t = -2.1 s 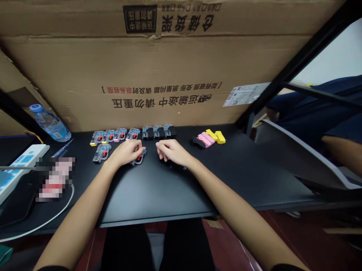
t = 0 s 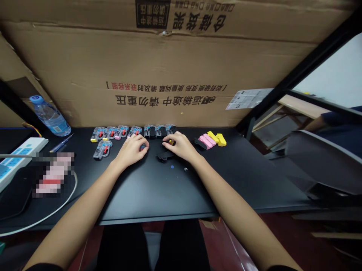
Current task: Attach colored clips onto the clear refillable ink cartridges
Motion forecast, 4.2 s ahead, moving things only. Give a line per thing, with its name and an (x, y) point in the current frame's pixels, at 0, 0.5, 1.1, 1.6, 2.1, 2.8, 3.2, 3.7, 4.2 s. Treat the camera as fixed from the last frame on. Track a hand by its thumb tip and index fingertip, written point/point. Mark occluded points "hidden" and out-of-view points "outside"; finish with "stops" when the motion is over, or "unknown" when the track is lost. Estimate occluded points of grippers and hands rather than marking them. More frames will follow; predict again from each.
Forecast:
black plastic clip: (163, 157) (163, 157) (163, 157) (163, 157) (165, 161) (159, 142) (159, 142) stops
left hand: (146, 147)/(147, 148) (146, 147)/(148, 148) (153, 141)/(154, 135) (151, 139)/(151, 137) (150, 138)/(149, 136) (155, 142)/(154, 139) (154, 140)/(154, 137) (156, 144)/(154, 138) (153, 143)/(155, 137)
right hand: (164, 144)/(162, 143) (160, 147)/(159, 145) (157, 145)/(161, 146) (160, 160)/(161, 154) (163, 168)/(168, 160) (160, 138)/(157, 139) (158, 139)/(157, 139) (155, 146)/(157, 133) (153, 152)/(152, 134)

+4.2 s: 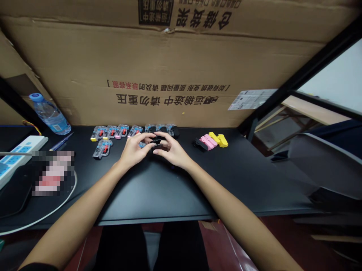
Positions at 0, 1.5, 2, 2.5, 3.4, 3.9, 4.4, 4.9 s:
black plastic clip: (157, 142) (167, 134) (164, 137) (160, 137) (158, 139) stops
left hand: (154, 143)/(155, 137) (155, 152)/(158, 153) (154, 148)/(157, 150) (156, 141)/(154, 140) (156, 142)/(154, 137) (157, 143)/(156, 135) (156, 143)/(153, 132) (157, 141)/(152, 133)
right hand: (153, 152)/(153, 134) (163, 138)/(163, 132) (161, 139)/(160, 133) (160, 143)/(157, 130) (158, 146)/(155, 132) stops

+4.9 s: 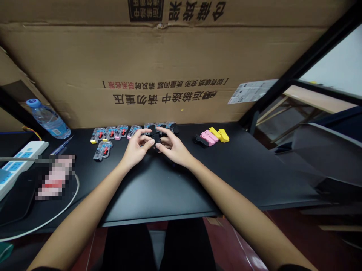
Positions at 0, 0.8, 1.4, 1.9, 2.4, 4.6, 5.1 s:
clear cartridge with red and blue parts: hidden (139, 151) (144, 137) (147, 135) (148, 133) (149, 135) (149, 139)
left hand: (156, 141)/(151, 132) (140, 139)/(138, 141) (150, 141)/(146, 141) (155, 137)/(152, 138) (155, 136)/(152, 138) (156, 138)/(152, 139) (155, 141)/(151, 142)
right hand: (156, 145)/(155, 130) (160, 138)/(160, 136) (160, 137)/(160, 134) (166, 132)/(162, 131) (164, 135)/(160, 132) unknown

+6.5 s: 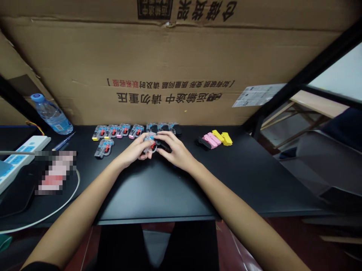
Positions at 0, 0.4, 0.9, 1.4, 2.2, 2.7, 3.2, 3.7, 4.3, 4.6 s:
clear cartridge with red and blue parts: (150, 144) (154, 134) stops
right hand: (158, 149)/(153, 137) (158, 140)/(157, 139) (156, 144)/(162, 138) (156, 146)/(159, 145) (158, 143)/(162, 144) (157, 145)/(161, 146) (163, 138)/(163, 145) (162, 139)/(164, 146) (160, 143)/(162, 148) (160, 142)/(162, 147)

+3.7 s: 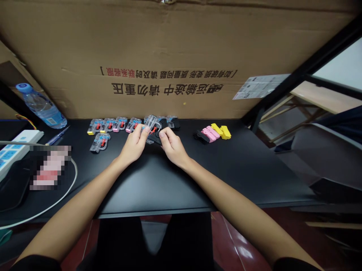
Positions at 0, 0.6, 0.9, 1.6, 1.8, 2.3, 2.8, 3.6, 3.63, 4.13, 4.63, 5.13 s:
black plastic clip: (156, 138) (155, 140) (155, 139) (154, 140) (154, 140) (154, 140) (154, 139) (154, 140) (154, 140) (159, 130) (162, 127) (161, 126)
right hand: (160, 133)/(161, 140) (157, 136)/(160, 142) (157, 136)/(160, 141) (154, 138)/(160, 143) (154, 139)/(161, 143) (154, 138)/(161, 143) (156, 136)/(161, 142) (155, 137)/(161, 141) (155, 137)/(161, 139) (157, 136)/(159, 125) (162, 127)/(161, 127) (158, 129)/(160, 138)

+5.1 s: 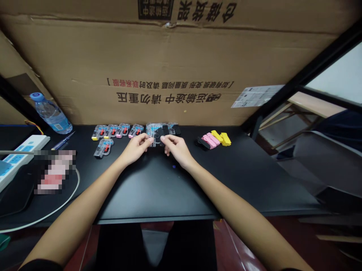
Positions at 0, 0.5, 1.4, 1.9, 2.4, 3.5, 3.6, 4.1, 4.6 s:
clear cartridge with red and blue parts: (154, 133) (152, 132) (151, 134) (153, 133) (153, 138) (180, 128) (178, 129) (171, 130) (170, 130)
black plastic clip: (163, 132) (162, 132) (161, 138) (163, 134) (161, 144) (185, 128) (182, 129) (176, 131) (175, 131)
left hand: (156, 139)/(149, 145) (154, 137)/(148, 143) (151, 136)/(145, 126) (152, 138)/(149, 130) (156, 143)/(150, 128) (151, 152)/(155, 149) (151, 152)/(155, 150) (151, 153)/(155, 151) (139, 138)/(141, 139)
right hand: (161, 136)/(162, 144) (164, 131)/(166, 143) (159, 138)/(161, 147) (163, 133)/(166, 145) (155, 143)/(158, 149) (186, 129)/(187, 131) (184, 130)/(185, 131) (182, 132)/(177, 129) (205, 128)/(198, 130)

